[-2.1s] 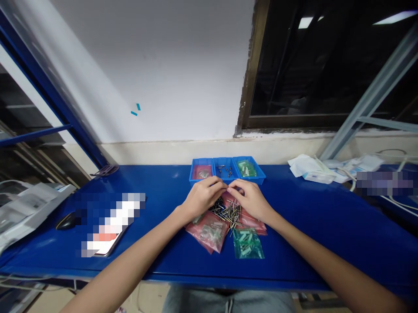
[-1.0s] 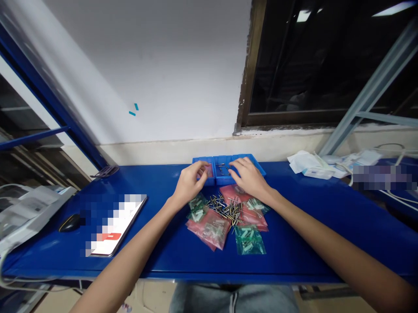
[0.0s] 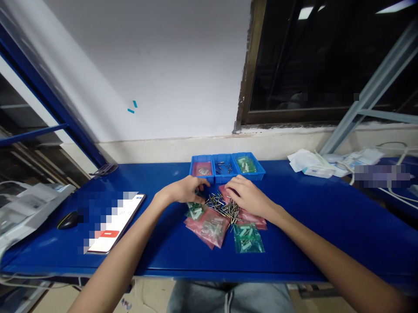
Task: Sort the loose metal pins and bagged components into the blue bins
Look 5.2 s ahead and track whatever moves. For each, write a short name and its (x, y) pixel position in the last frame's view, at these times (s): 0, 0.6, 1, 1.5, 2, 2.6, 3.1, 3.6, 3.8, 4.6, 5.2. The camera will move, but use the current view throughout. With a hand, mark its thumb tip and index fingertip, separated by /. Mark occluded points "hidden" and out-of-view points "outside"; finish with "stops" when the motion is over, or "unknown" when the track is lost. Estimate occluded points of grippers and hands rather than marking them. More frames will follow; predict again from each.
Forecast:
small green bag of components: (197, 203) (205, 184) (218, 186) (226, 182) (227, 181) (224, 177) (225, 178) (224, 176) (225, 175) (246, 163) (246, 162)
left hand: (203, 200)/(211, 188) (197, 187)/(206, 189) (214, 178)/(219, 178) (215, 185)/(228, 171) (220, 187)/(227, 170) (219, 179)/(221, 178) (226, 191)/(226, 174) (222, 183)/(226, 173) (223, 180)/(222, 167) (236, 162)/(243, 155) (223, 171)/(231, 171)
right hand: (228, 189)/(226, 194) (227, 190)/(226, 196) (222, 188)/(221, 187) (229, 180)/(230, 180) (231, 177)/(230, 173) (228, 182)/(227, 179) (229, 178)/(233, 185) (229, 178)/(228, 182) (229, 179)/(229, 177) (249, 158)/(245, 157) (241, 173)/(235, 175)

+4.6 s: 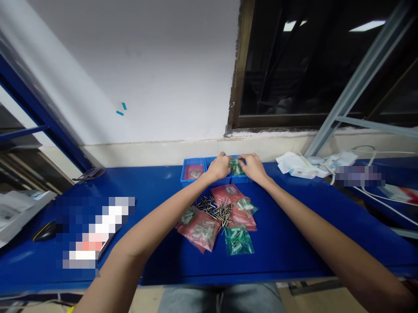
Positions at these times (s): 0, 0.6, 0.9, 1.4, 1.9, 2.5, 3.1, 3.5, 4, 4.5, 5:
red bag of components: (226, 193) (226, 193) (226, 193) (226, 193) (222, 196) (224, 194) (222, 185) (222, 183) (221, 183) (222, 180) (216, 182)
left hand: (227, 165)/(233, 158) (214, 175)/(221, 174) (210, 191)/(213, 189) (216, 197)/(218, 190) (219, 195)/(219, 191) (217, 190)/(219, 192) (212, 181)/(213, 169) (210, 181)/(214, 170) (217, 192)/(222, 185) (212, 186)/(219, 179) (212, 181)/(211, 168)
right hand: (240, 161)/(236, 160) (231, 176)/(226, 178) (229, 188)/(227, 190) (231, 190)/(230, 185) (229, 196)/(228, 191) (229, 194)/(227, 181) (228, 183)/(226, 178) (227, 179)/(224, 174) (225, 181)/(226, 168) (234, 171)/(227, 175) (224, 181)/(226, 185)

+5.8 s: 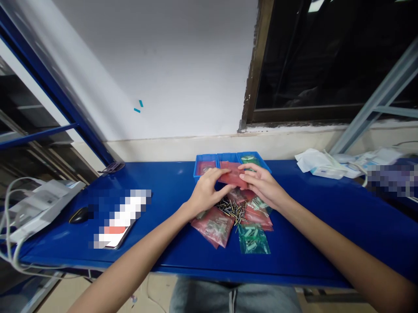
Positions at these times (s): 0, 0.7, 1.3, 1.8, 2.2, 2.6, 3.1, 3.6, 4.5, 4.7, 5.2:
red bag of components: (234, 175) (206, 165) stops
small green bag of components: (260, 204) (260, 204) (260, 204) (260, 204) (260, 204) (260, 204) (260, 204) (260, 205) (261, 198) (260, 193) (243, 190)
left hand: (234, 185)/(232, 171) (196, 167)/(200, 164) (197, 168)/(200, 164) (210, 172)/(212, 171) (206, 168)/(211, 169) (217, 170)/(221, 170) (237, 203)/(232, 202) (231, 196)/(227, 196) (230, 193)/(228, 192) (230, 192)/(232, 190) (237, 196)/(238, 187)
right hand: (240, 175)/(240, 169) (212, 163)/(209, 160) (208, 169)/(205, 167) (234, 174)/(229, 174) (241, 181)/(236, 184) (246, 186)/(244, 186) (254, 201)/(254, 189) (255, 202)/(253, 194) (258, 200)/(252, 193) (256, 193)/(251, 190) (239, 180)/(240, 183)

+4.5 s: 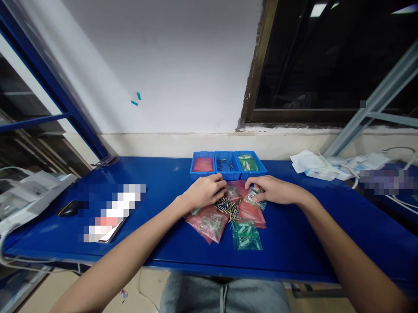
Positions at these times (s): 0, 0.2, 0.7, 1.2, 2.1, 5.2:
small green bag of components: (256, 196) (256, 191) (239, 187) (230, 177) (230, 175) (247, 159)
left hand: (226, 190)/(224, 189) (226, 189)/(228, 187) (233, 193)/(234, 184) (227, 179)/(227, 169) (230, 182)/(230, 171) (214, 169)/(218, 168)
right hand: (253, 198)/(248, 191) (251, 191)/(246, 188) (235, 178)/(236, 180) (232, 180)/(233, 185) (234, 176)/(234, 174) (286, 228)/(279, 208)

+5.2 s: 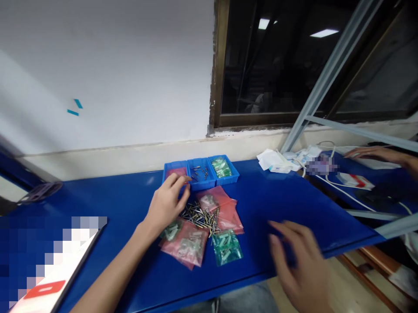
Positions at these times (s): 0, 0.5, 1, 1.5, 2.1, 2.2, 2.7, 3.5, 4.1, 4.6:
left hand: (188, 185)/(192, 182) (179, 184)/(183, 183) (182, 186)/(185, 186) (186, 188)/(193, 185) (193, 184)/(195, 185) (192, 183)/(195, 185) (190, 185)/(196, 183) (201, 201)/(203, 199) (204, 202)/(202, 200) (210, 212)/(204, 200)
right hand: (261, 234)/(253, 217) (217, 186)/(208, 181) (219, 187)/(210, 184) (219, 187)/(210, 185) (217, 181)/(214, 182) (217, 181)/(213, 182) (223, 182)/(214, 181) (213, 200)/(208, 199) (218, 208)/(209, 200) (223, 204)/(211, 197)

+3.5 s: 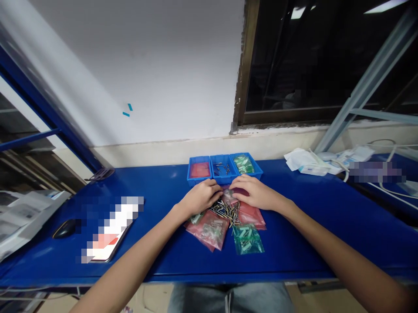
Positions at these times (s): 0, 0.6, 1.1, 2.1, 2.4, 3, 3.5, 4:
red bag of components: (238, 192) (240, 193) (239, 192) (231, 181) (228, 182) (235, 179) (235, 184) (233, 177)
left hand: (221, 193)/(223, 192) (224, 194)/(222, 192) (230, 204)/(224, 193) (223, 190)/(221, 190) (220, 186)/(219, 188) (217, 188)/(228, 171) (221, 188)/(225, 183) (218, 182)/(221, 178)
right hand: (233, 193)/(228, 191) (238, 201)/(229, 193) (243, 198)/(231, 190) (243, 177)/(236, 178) (234, 183)/(231, 180) (236, 178)/(237, 179) (234, 180)/(236, 174) (240, 171)/(236, 172)

